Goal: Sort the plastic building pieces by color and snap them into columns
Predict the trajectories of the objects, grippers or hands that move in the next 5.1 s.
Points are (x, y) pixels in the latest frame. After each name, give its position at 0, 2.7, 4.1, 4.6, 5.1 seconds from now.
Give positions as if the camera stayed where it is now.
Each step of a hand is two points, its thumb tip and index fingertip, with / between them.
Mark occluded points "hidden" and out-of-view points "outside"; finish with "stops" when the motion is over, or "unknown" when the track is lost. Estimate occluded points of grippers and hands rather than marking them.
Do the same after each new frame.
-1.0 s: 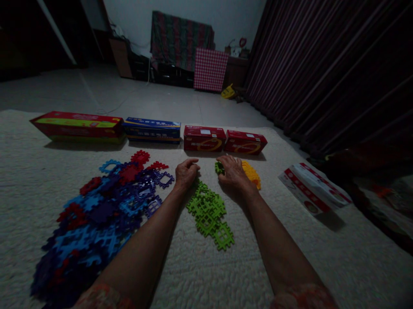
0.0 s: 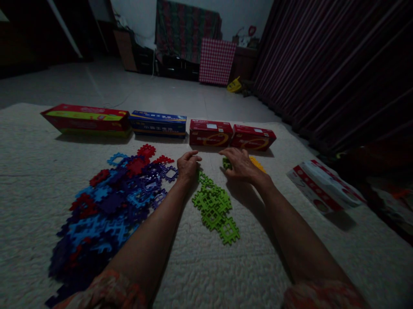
right hand: (225, 171)/(216, 159) (232, 168)/(227, 166) unknown

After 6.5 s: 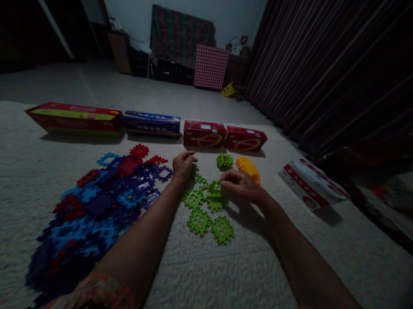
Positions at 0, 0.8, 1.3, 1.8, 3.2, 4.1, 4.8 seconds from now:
green square building piece: (216, 186) (225, 182) (226, 165) (226, 166) (227, 165) hidden hidden
green solid square piece: (215, 203) (215, 203) (215, 203) (215, 203) (215, 201) (229, 169) (228, 169)
right hand: (221, 183)/(221, 184) (230, 190)/(226, 187) (229, 174)/(224, 159) (232, 174)/(225, 159) (219, 209)/(209, 195) (229, 175)/(227, 163) (230, 176)/(227, 162)

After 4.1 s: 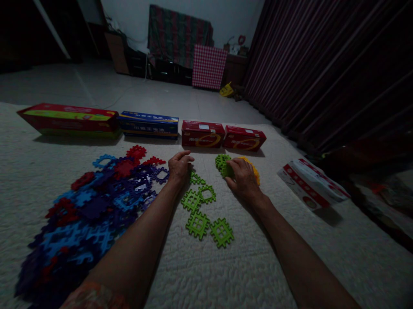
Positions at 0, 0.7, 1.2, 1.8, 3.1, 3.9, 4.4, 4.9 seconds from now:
green square frame piece: (206, 194) (206, 194) (207, 194) (212, 190) (225, 187) (227, 173) (228, 170) (228, 170)
green square lattice piece: (191, 200) (191, 200) (191, 200) (191, 200) (191, 200) (191, 200) (190, 199) (212, 195)
left hand: (191, 158)/(190, 152) (191, 159)/(190, 152) (191, 158)/(190, 152) (191, 159)/(191, 152) (192, 159)/(192, 153) (190, 158)/(188, 152) (183, 156)/(182, 149) (186, 156)/(183, 150)
right hand: (228, 176)/(225, 163) (229, 176)/(226, 163) (215, 199)/(206, 191) (217, 197)/(215, 196) (229, 192)/(222, 184) (225, 182)/(218, 172) (190, 208)/(188, 193) (215, 199)/(208, 192)

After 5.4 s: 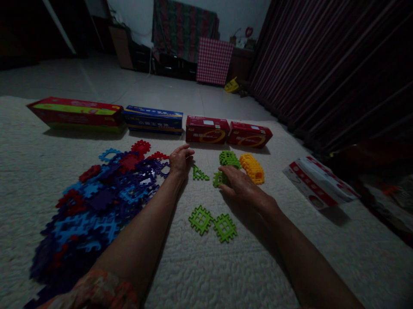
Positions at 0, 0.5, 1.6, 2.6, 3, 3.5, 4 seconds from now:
green square lattice piece: (220, 179) (218, 183) (232, 168) stops
green square lattice piece: (201, 220) (201, 220) (201, 220) (201, 220) (196, 213) (206, 183) (207, 184)
green square lattice piece: (225, 227) (225, 227) (225, 227) (223, 234) (218, 212) (214, 191) (218, 194)
left hand: (191, 152)/(189, 145) (191, 152)/(190, 145) (192, 152)/(191, 146) (195, 156)/(195, 148) (196, 174)/(204, 168) (197, 158)/(200, 151) (197, 157)/(201, 152)
right hand: (222, 186)/(216, 169) (220, 194)/(215, 174) (237, 177)/(228, 159) (210, 228)/(210, 202) (196, 222)/(198, 206) (205, 192)/(207, 177) (215, 200)/(214, 182)

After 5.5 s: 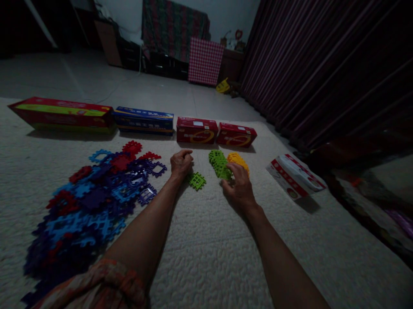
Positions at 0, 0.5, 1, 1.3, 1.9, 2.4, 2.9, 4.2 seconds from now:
green square lattice piece: (197, 181) (197, 181) (196, 181) (202, 183) (206, 191) (223, 174) stops
green triangular building piece: (191, 173) (191, 173) (191, 173) (191, 173) (191, 173) (191, 173) (191, 173) (200, 185)
left hand: (188, 157)/(192, 152) (188, 156)/(192, 151) (184, 153)/(185, 147) (184, 154)/(186, 148) (184, 154)/(186, 148) (184, 154)/(186, 149) (183, 153)/(184, 147) (181, 152)/(182, 146)
right hand: (225, 180)/(224, 166) (226, 178)/(223, 163) (195, 191)/(195, 177) (207, 183)/(201, 185) (209, 199)/(201, 188) (224, 181)/(220, 166) (220, 185)/(213, 171) (203, 190)/(198, 176)

